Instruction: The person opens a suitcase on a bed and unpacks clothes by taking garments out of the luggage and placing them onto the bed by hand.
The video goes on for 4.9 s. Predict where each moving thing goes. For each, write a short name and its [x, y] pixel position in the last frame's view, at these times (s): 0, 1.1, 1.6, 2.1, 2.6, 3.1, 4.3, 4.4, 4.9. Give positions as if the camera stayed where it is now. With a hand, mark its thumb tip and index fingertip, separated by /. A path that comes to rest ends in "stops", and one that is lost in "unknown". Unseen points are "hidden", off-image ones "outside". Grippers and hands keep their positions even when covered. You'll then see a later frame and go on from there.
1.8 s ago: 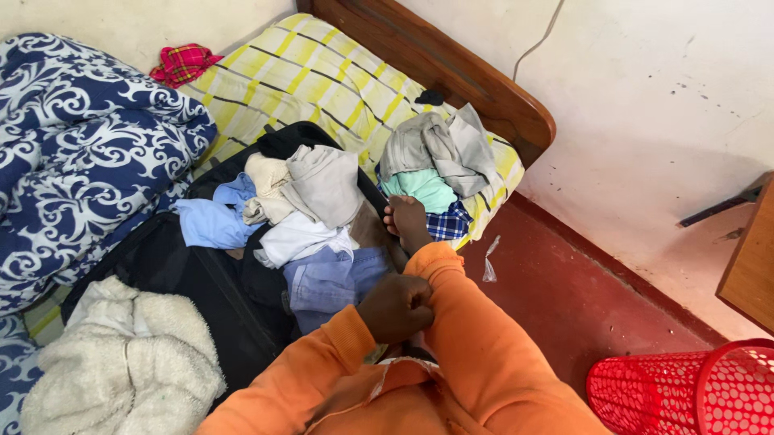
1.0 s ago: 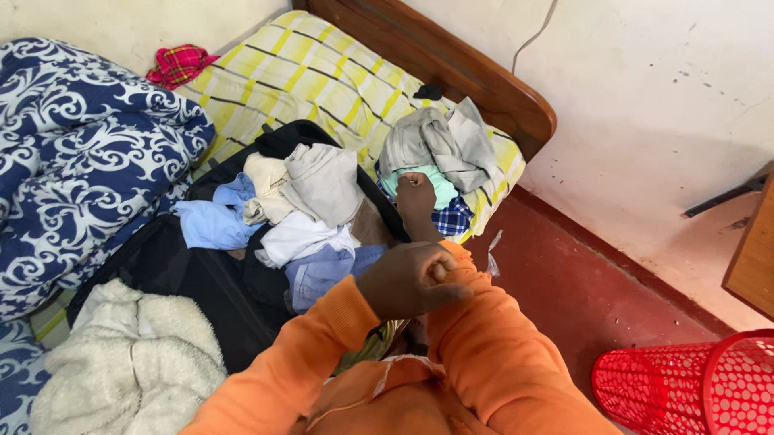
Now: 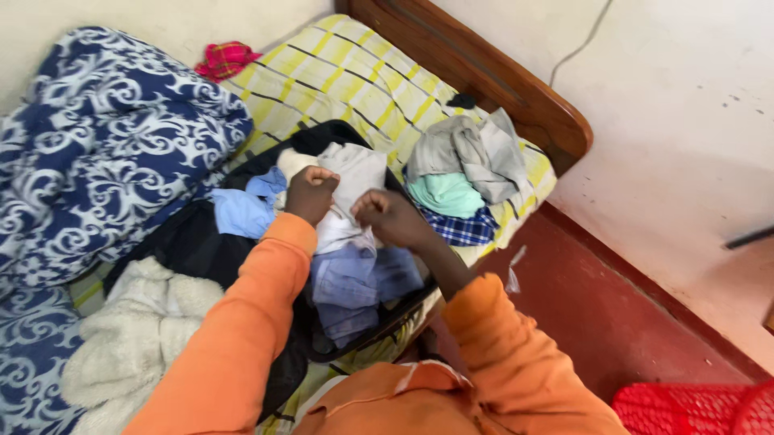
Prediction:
left hand: [341, 177]/[337, 179] [345, 230]/[341, 223] [302, 237]/[313, 238] [277, 156]/[282, 163] [238, 177]/[244, 180] [216, 149]/[221, 150] [335, 247]/[325, 248] [335, 246]/[323, 247] [323, 238]/[310, 240]
right hand: [359, 207]/[357, 211] [299, 273]/[318, 271] [286, 271]/[283, 266] [292, 289]/[296, 271] [281, 284]/[293, 268] [281, 278]/[289, 266] [255, 293]/[289, 290] [258, 296]/[285, 291] [249, 293]/[255, 286]

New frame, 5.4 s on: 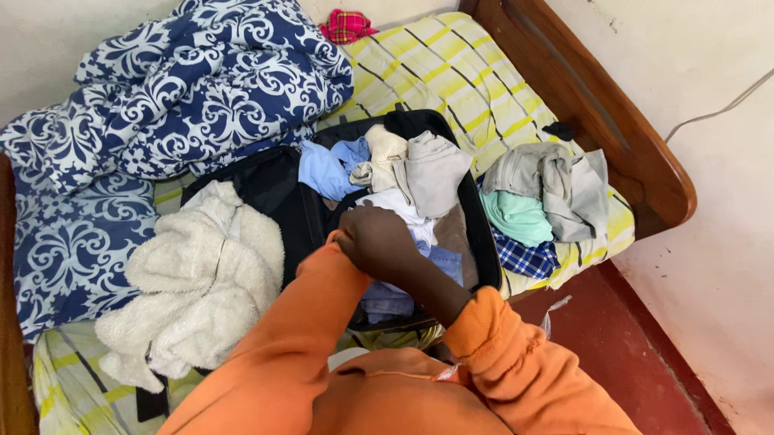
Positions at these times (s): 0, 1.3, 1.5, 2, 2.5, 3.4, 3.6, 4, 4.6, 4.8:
blue denim garment: [393, 296] [393, 296] [393, 296] [393, 296] [393, 296] [393, 296] [393, 296] [393, 296] [429, 235] [430, 213]
left hand: [396, 225]/[383, 223] [364, 160]/[368, 168] [359, 161]/[362, 169] [334, 201]/[344, 208] [353, 220]/[361, 223] [376, 264]/[373, 266] [379, 267]/[380, 270] [378, 258]/[377, 262] [387, 260]/[362, 254] [403, 263]/[399, 258]
right hand: [336, 238]/[347, 233] [357, 291]/[356, 280] [369, 271]/[362, 260] [468, 220]/[462, 227] [477, 233]/[470, 241] [492, 278]/[487, 281] [495, 264]/[488, 270] [492, 245]/[481, 252] [483, 259]/[473, 261] [480, 262]/[472, 264]

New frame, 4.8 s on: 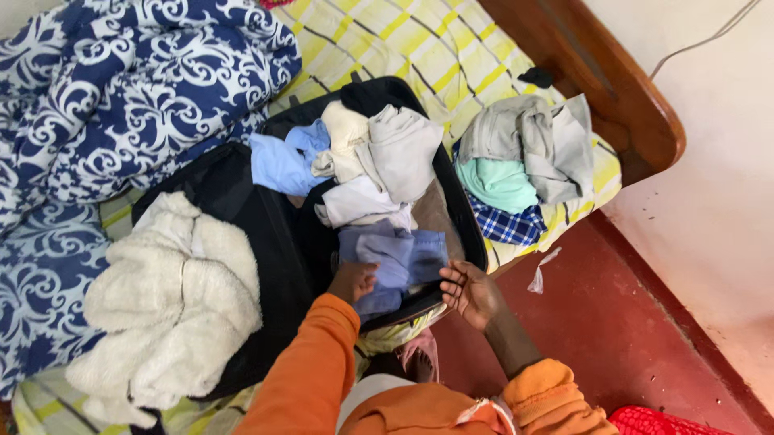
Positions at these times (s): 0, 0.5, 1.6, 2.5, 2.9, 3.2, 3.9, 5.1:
blue denim garment: [387, 259] [383, 263] [397, 276] [439, 268] [373, 228] [370, 220] [393, 232] [484, 280]
left hand: [380, 264]/[377, 258] [373, 259]/[373, 260] [370, 270]/[372, 268] [395, 246]/[388, 235] [390, 234]/[366, 206] [365, 226]/[365, 211] [364, 227]/[349, 206] [458, 290]/[419, 250]
right hand: [460, 262]/[452, 264] [457, 256]/[446, 261] [499, 289]/[490, 294] [449, 267]/[455, 241] [381, 292]/[389, 239] [380, 272]/[392, 239] [409, 275]/[403, 231] [469, 256]/[461, 231]

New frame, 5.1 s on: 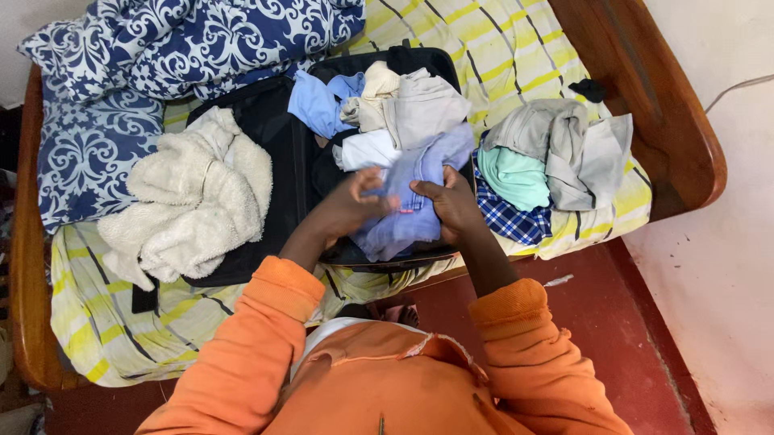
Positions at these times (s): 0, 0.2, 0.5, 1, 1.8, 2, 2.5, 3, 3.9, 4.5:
blue denim garment: [414, 193] [412, 190] [396, 208] [385, 211] [384, 198] [385, 185] [382, 180] [394, 185] [389, 150] [412, 208]
left hand: [394, 205]/[379, 174] [409, 236]/[402, 178] [392, 200]/[396, 180] [378, 181]/[384, 185] [353, 164]/[357, 163] [320, 145]/[328, 148] [266, 134]/[270, 134] [406, 203]/[389, 170] [379, 147]/[379, 141] [408, 192]/[392, 177]
right hand: [415, 181]/[419, 163] [424, 168]/[430, 162] [445, 170]/[445, 167] [444, 173]/[446, 166] [428, 183]/[423, 188] [467, 175]/[463, 178] [523, 157]/[515, 164] [407, 169]/[404, 168] [386, 215]/[421, 170] [433, 184]/[440, 193]

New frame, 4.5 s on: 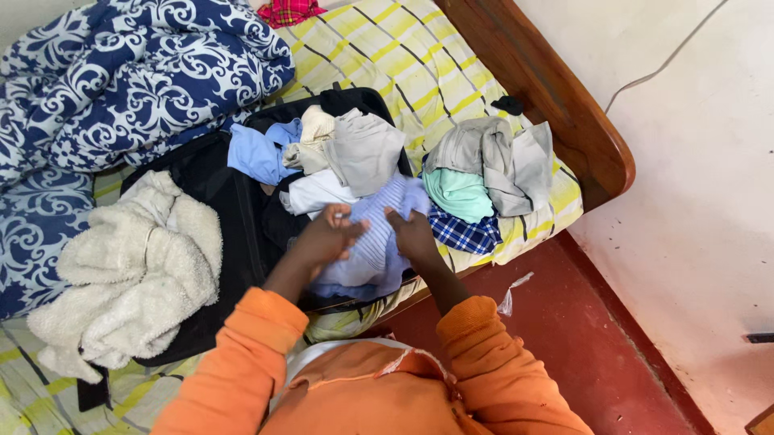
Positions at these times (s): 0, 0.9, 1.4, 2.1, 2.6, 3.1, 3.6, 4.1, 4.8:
blue denim garment: [373, 236] [388, 227] [371, 236] [368, 246] [391, 210] [395, 215] [397, 178] [433, 160] [534, 137]
left hand: [363, 222]/[348, 210] [367, 224]/[358, 207] [351, 206]/[351, 193] [364, 221]/[365, 195] [393, 264]/[370, 181] [388, 212]/[375, 184] [388, 178]/[383, 154] [459, 146]/[453, 121] [570, 117]/[553, 88]
right hand: [388, 209]/[397, 216] [431, 196]/[421, 201] [368, 240]/[396, 178] [380, 237]/[383, 223] [412, 198]/[408, 191] [404, 212]/[419, 194] [369, 227]/[435, 178] [447, 186]/[476, 156] [553, 152]/[580, 138]

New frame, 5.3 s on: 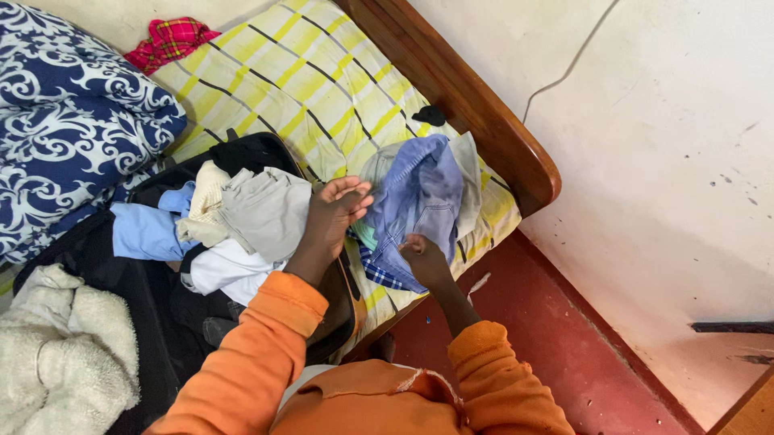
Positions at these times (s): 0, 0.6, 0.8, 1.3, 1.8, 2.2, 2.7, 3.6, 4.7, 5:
light beige folded garment: [267, 210] [267, 210] [267, 210] [267, 210] [267, 210] [267, 210] [278, 207] [293, 218] [262, 262] [276, 286]
left hand: [359, 191]/[357, 181] [214, 240]/[217, 232] [172, 270]/[177, 262] [110, 320]/[115, 302] [104, 306]/[120, 292] [142, 254]/[166, 244] [189, 198]/[213, 197] [186, 222]/[213, 226] [204, 296]/[223, 291] [220, 295]/[229, 296]
right hand: [401, 247]/[408, 237] [336, 255]/[341, 247] [302, 274]/[309, 267] [224, 313]/[233, 309] [211, 301]/[220, 295] [225, 250]/[249, 230] [255, 218]/[276, 191] [281, 247]/[288, 217] [243, 275]/[245, 259] [248, 297]/[251, 282]

